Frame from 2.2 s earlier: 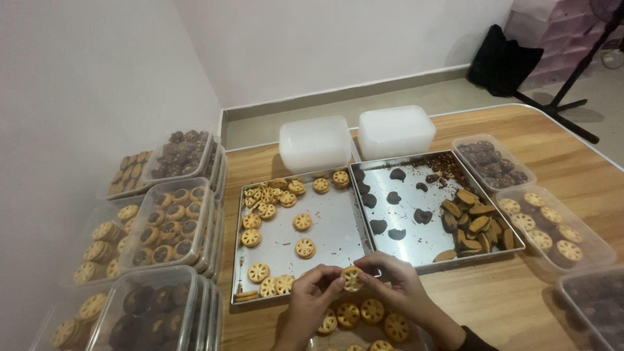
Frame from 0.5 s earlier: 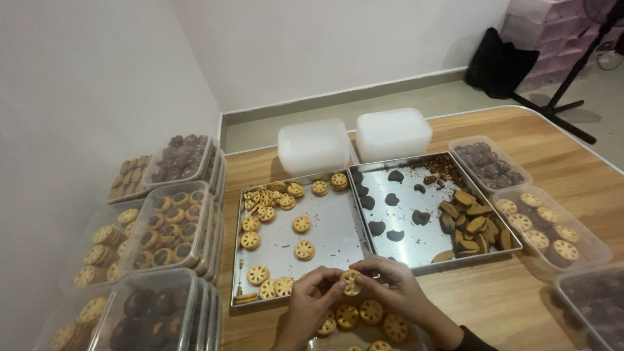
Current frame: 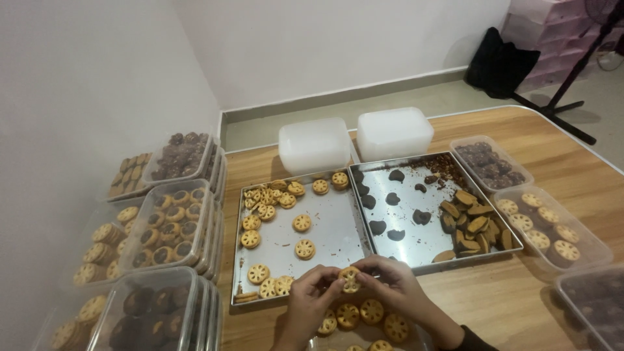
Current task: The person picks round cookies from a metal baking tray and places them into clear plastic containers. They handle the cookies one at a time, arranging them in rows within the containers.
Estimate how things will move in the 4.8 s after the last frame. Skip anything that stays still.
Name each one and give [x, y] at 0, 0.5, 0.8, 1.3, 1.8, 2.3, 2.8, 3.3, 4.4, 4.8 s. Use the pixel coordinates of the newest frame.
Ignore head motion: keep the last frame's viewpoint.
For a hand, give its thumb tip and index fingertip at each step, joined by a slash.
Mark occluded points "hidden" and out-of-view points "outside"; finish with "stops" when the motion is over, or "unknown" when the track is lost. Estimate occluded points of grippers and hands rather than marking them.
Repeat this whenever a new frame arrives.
round flower-patterned cookie: [350, 280] [349, 282] [343, 284] [332, 310] [329, 321] stops
left hand: [343, 282]/[346, 276] [345, 283]/[345, 280] [341, 284]/[339, 288] [330, 317]/[326, 307] [327, 333]/[324, 317] [326, 345]/[325, 303] outside/[324, 306] [320, 340]/[319, 308] [334, 333]/[324, 307] [329, 301]/[324, 279]
right hand: [359, 278]/[351, 272] [361, 276]/[350, 268] [369, 263]/[360, 255] [377, 251]/[371, 240] [375, 255]/[369, 242] stops

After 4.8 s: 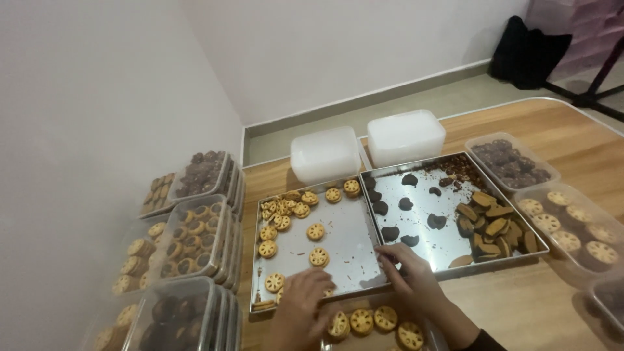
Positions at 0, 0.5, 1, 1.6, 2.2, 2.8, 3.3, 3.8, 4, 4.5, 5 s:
round flower-patterned cookie: [319, 256] [319, 256] [319, 256] [319, 260] [348, 256] [354, 256] [356, 258] [355, 259] [357, 259] [354, 257] [356, 263]
left hand: [339, 307]/[334, 285] [291, 271]/[286, 252] [326, 265]/[319, 239] [326, 263]/[321, 242] [357, 267]/[346, 237] [356, 264]/[347, 238] [350, 258]/[353, 251] [351, 262]/[354, 253] [356, 265]/[355, 256] [351, 261]/[351, 252] [351, 263]/[354, 264]
right hand: [382, 263]/[375, 251] [389, 253]/[382, 241] [395, 250]/[388, 237] [384, 254]/[377, 243] [357, 255]/[349, 250] [359, 262]/[355, 254] [363, 257]/[355, 250] [362, 262]/[355, 254] [363, 263]/[357, 255] [363, 260]/[357, 252] [363, 264]/[358, 261]

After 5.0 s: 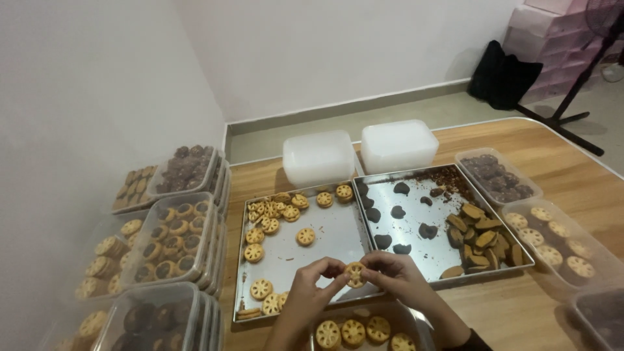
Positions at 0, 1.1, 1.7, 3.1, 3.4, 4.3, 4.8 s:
left hand: [351, 274]/[352, 275] [333, 305]/[334, 305] [333, 306]/[334, 306] [329, 295]/[327, 298] [337, 302]/[331, 296] [349, 341]/[349, 325] [334, 294]/[332, 286]
right hand: [361, 275]/[355, 271] [357, 327]/[359, 329] outside/[353, 326] outside/[353, 324] outside/[359, 325] [362, 333]/[367, 321] [358, 350]/[353, 318]

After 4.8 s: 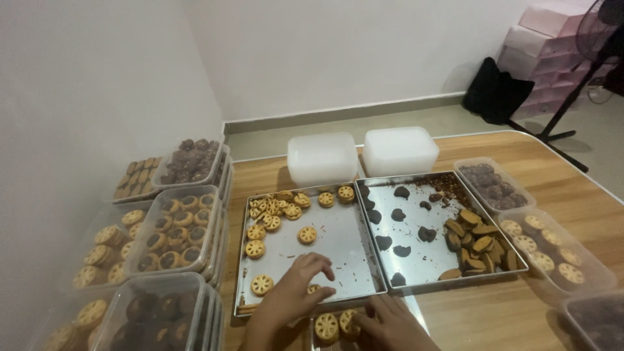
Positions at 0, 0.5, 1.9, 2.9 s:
round flower-patterned cookie: [261, 285] hidden [287, 265] [361, 281]
left hand: [335, 290]/[333, 283] [263, 254]/[267, 244] [295, 267]/[291, 265] [369, 286]/[360, 280]
right hand: [354, 348]/[350, 317] [390, 273]/[383, 258] [400, 257]/[394, 242] [359, 300]/[367, 269]

